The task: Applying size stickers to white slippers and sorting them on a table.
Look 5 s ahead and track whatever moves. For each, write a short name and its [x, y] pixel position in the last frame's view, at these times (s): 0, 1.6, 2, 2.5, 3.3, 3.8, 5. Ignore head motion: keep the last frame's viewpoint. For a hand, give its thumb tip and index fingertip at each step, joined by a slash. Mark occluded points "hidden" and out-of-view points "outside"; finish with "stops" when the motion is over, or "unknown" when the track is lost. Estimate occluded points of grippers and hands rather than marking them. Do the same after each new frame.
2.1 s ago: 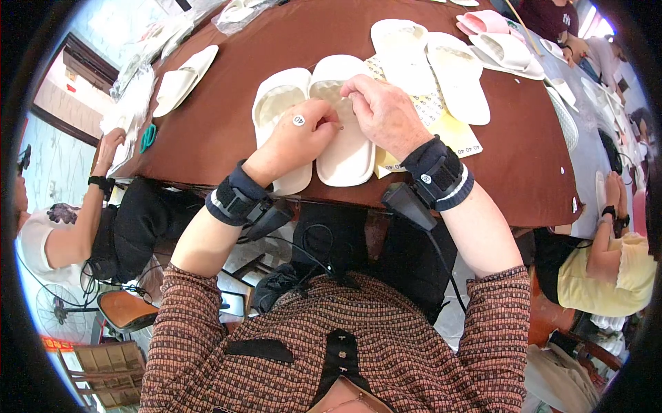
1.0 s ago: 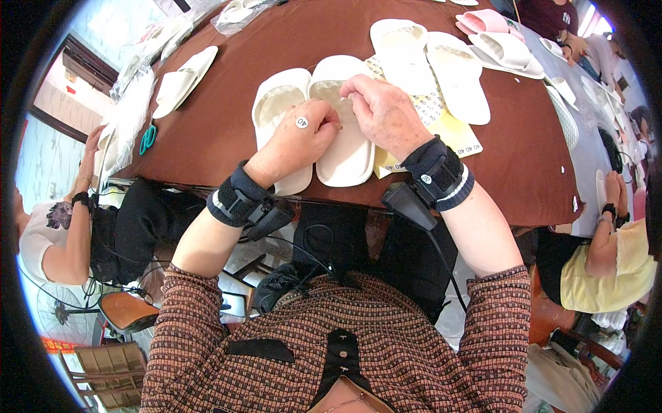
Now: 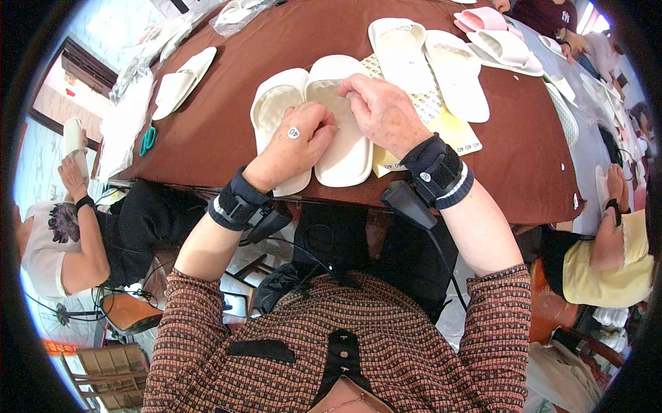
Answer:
small round size 38 sticker: [337, 128] [347, 145] stops
left hand: [330, 128]/[327, 127] [338, 137]/[339, 131] [341, 144]/[339, 132] [342, 148]/[340, 133] [260, 162]/[265, 146] [255, 153]/[258, 142] [264, 157]/[265, 149]

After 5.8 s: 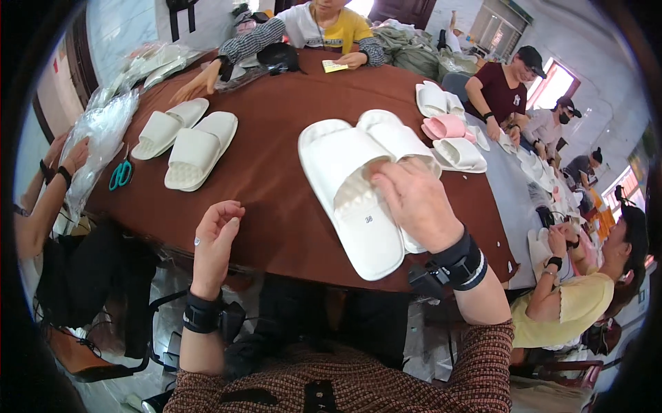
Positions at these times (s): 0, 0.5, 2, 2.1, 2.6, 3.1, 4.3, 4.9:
white slipper: [352, 196] [418, 193] [482, 200] stops
white slipper: [405, 155] [469, 172] [507, 220] stops
white slipper: [194, 156] [194, 156] [195, 152] [198, 149] [204, 166] [287, 230] [309, 256] [261, 225]
white slipper: [216, 129] [216, 129] [219, 130] [220, 129] [228, 143] [342, 193] [380, 229] [357, 199]
left hand: [235, 221]/[237, 208] [230, 219]/[234, 210] [179, 174]/[179, 173] [180, 172]/[180, 169] [175, 193]/[176, 186] [231, 249]/[232, 225] [257, 264]/[260, 249] [209, 161]/[220, 149]
right hand: [377, 183]/[380, 176] [433, 189]/[438, 175] [481, 232]/[481, 221] [480, 232]/[480, 221] [465, 243]/[465, 229] [424, 223]/[412, 203] [428, 203]/[412, 205] [414, 146]/[406, 150]

